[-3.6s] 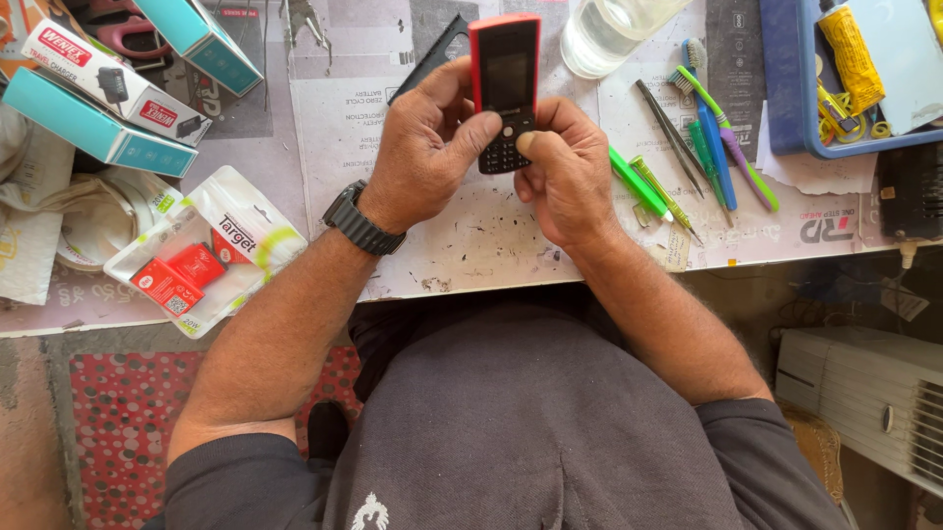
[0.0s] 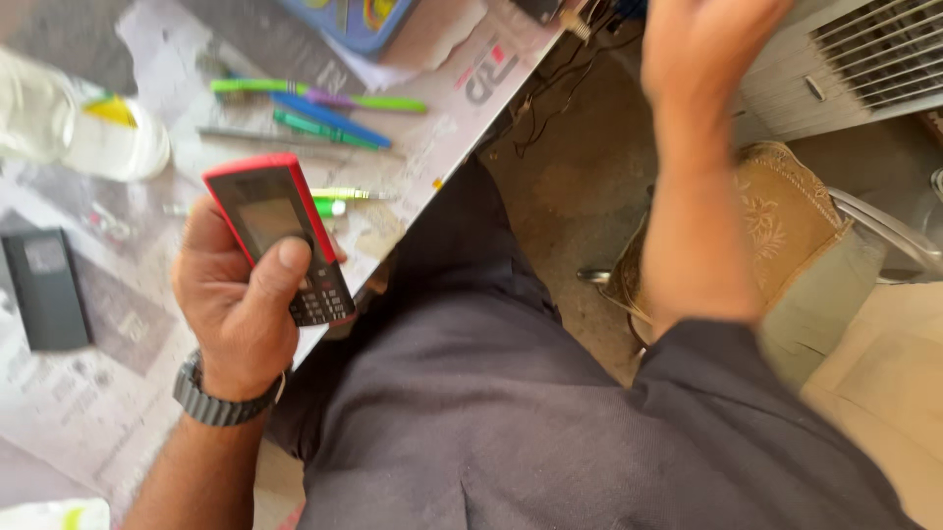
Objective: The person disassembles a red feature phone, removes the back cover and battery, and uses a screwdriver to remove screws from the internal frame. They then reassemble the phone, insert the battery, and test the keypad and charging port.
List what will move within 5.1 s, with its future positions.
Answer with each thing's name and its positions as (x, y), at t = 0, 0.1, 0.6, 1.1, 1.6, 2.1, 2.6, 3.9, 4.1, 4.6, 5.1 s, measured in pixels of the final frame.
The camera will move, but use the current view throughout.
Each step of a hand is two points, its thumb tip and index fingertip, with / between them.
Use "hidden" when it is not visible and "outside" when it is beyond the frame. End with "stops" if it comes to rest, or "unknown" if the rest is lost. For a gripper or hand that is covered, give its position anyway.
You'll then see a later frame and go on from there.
red and black feature phone: (280, 238) (292, 234) (375, 207) (468, 200) (518, 204) (606, 274) (553, 233) (343, 115) (348, 119) (340, 120) (301, 111)
black charging cable: hidden hidden (617, 27) (711, 171) (706, 212) (700, 263) (789, 182) (422, 196) (404, 200) (400, 198) (396, 173)
left hand: (298, 242)/(279, 203) (303, 237)/(290, 189) (382, 206)/(388, 171) (476, 206)/(480, 168) (531, 213)/(538, 180) (608, 296)/(627, 259) (565, 237)/(577, 202) (309, 120)/(288, 63) (317, 123)/(293, 67) (313, 119)/(275, 62) (308, 122)/(210, 63)

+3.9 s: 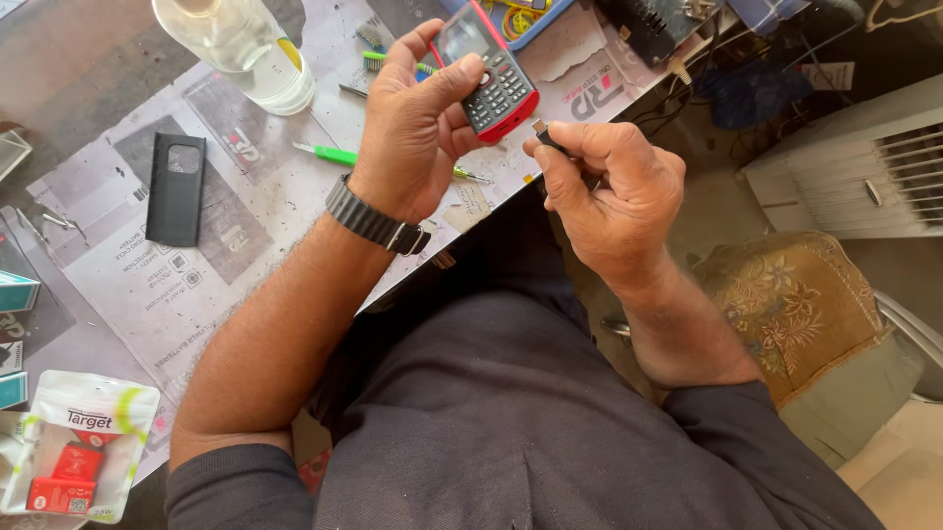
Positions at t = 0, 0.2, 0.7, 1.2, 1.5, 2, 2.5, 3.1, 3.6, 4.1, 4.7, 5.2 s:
red and black feature phone: (483, 71) (486, 76) (481, 74) (457, 54) (459, 54) (483, 61) (526, 78) (532, 81) (501, 49) (520, 28) (491, 83) (497, 41)
black charging cable: (551, 141) (533, 143) (525, 145) (523, 126) (520, 127) (532, 151) (515, 177) (518, 187) hidden hidden hidden hidden
left hand: (464, 63)/(446, 20) (469, 66)/(448, 25) (467, 62)/(437, 16) (465, 61)/outside (470, 63)/(395, 0) (486, 75)/outside (513, 116)/outside (520, 111)/(507, 26) (515, 108)/(456, 34) (524, 109)/(471, 11) (522, 136)/(472, 63) (506, 113)/(453, 23)
right hand: (540, 146)/(555, 132) (526, 148)/(539, 134) (518, 148)/(529, 134) (519, 134)/(532, 124) (519, 137)/(531, 126) (522, 149)/(552, 112) (543, 141)/(545, 110) (554, 141)/(572, 111) (395, 255)/(417, 203) (386, 254)/(415, 197) (470, 76)/(506, 82) (351, 260)/(384, 200)

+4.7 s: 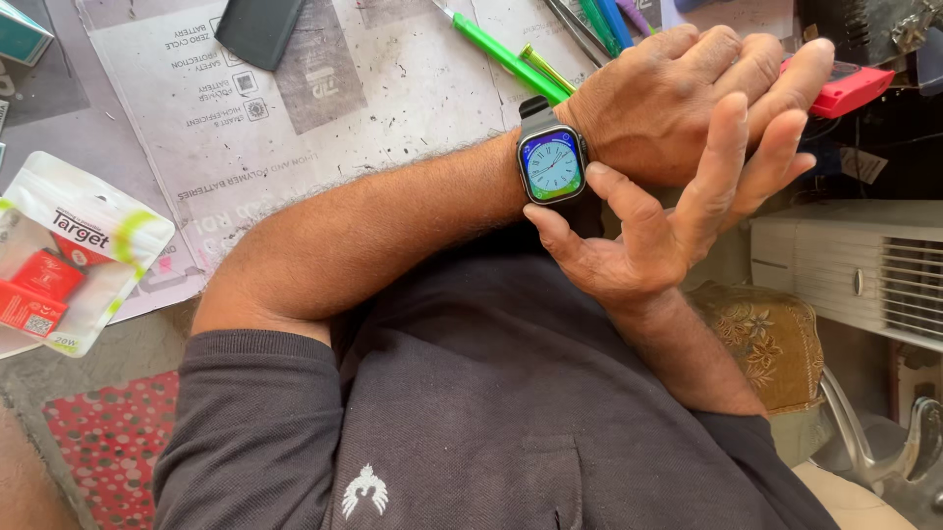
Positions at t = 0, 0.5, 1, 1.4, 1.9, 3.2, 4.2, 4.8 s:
red and black feature phone: (832, 88) (904, 47) (795, 18) (777, 64) (827, 57) (834, 57) (827, 102) (818, 127)
black charging cable: hidden hidden hidden hidden (732, 201) (751, 208) (781, 225) (756, 224)
left hand: (800, 162)/(855, 58) (818, 132)/outside (779, 52)/outside (771, 92)/outside (807, 88)/outside (820, 91)/outside (827, 131)/outside (785, 162)/(888, 4)
right hand: (715, 37)/(743, 63) (542, 217)/(632, 170) (742, 267)/(774, 196) (939, 356)/(711, 86) unknown

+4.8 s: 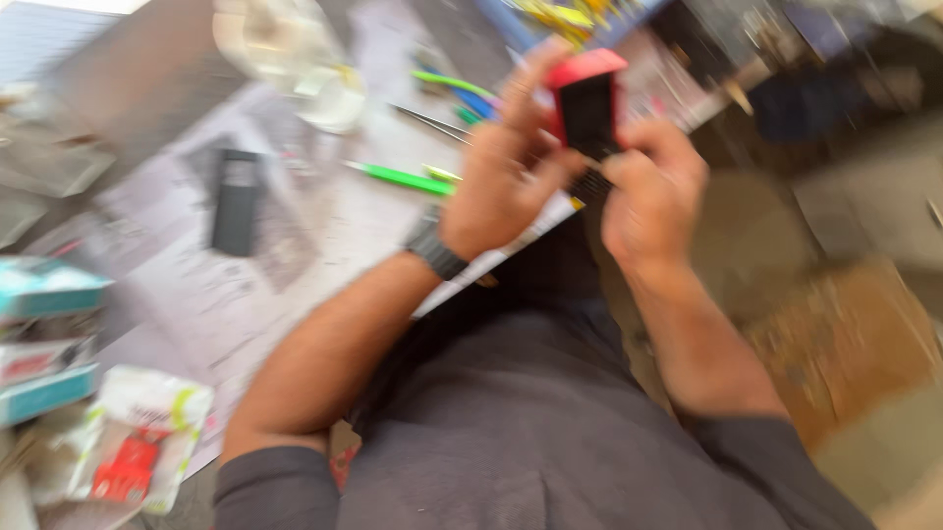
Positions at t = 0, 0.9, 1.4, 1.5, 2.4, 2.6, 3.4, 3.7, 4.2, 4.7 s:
red and black feature phone: (589, 125) (568, 117) (551, 108) (547, 94) (573, 104) (578, 106) (573, 113) stops
black charging cable: (577, 211) (569, 218) (570, 211) (573, 205) (635, 195) (635, 195) (629, 194) (622, 189) stops
left hand: (576, 158)/(545, 45) (567, 144)/(544, 71) (554, 131)/(527, 64) (555, 116)/(515, 44) (581, 131)/(521, 39) (584, 134)/(529, 38) (572, 130)/(518, 48) (565, 127)/(513, 49) (573, 133)/(519, 54) (576, 136)/(520, 53)
right hand: (617, 161)/(622, 140) (646, 224)/(676, 200) (597, 209)/(627, 180) (608, 188)/(647, 166) (611, 174)/(632, 173) (614, 174)/(632, 179) (612, 185)/(632, 184) (604, 188)/(627, 176) stops

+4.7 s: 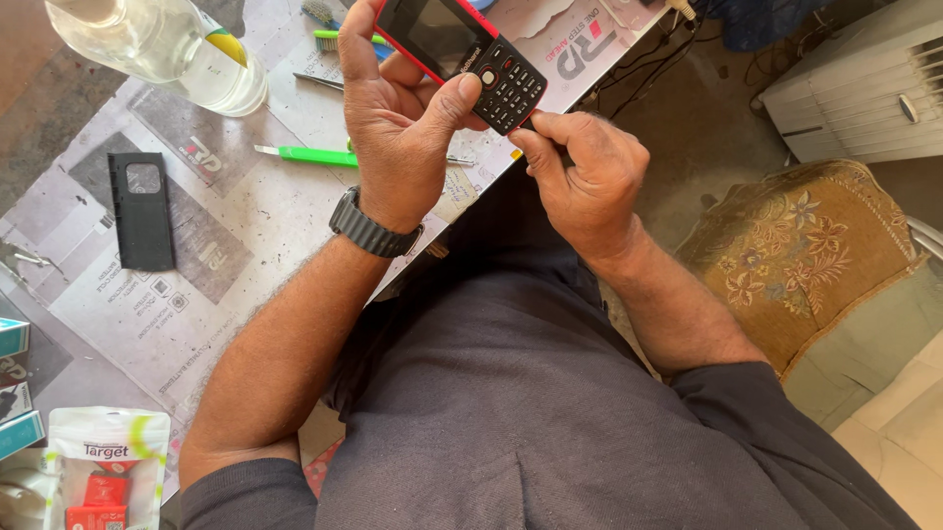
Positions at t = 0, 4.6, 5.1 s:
red and black feature phone: (463, 54) (183, 357) (160, 405)
black phone back cover: (141, 211) (141, 211) (186, 253)
left hand: (468, 77)/outside (190, 367)/(131, 361) (103, 433)/(141, 370)
right hand: (512, 126)/(536, 123) (424, 51)/(423, 44) unknown

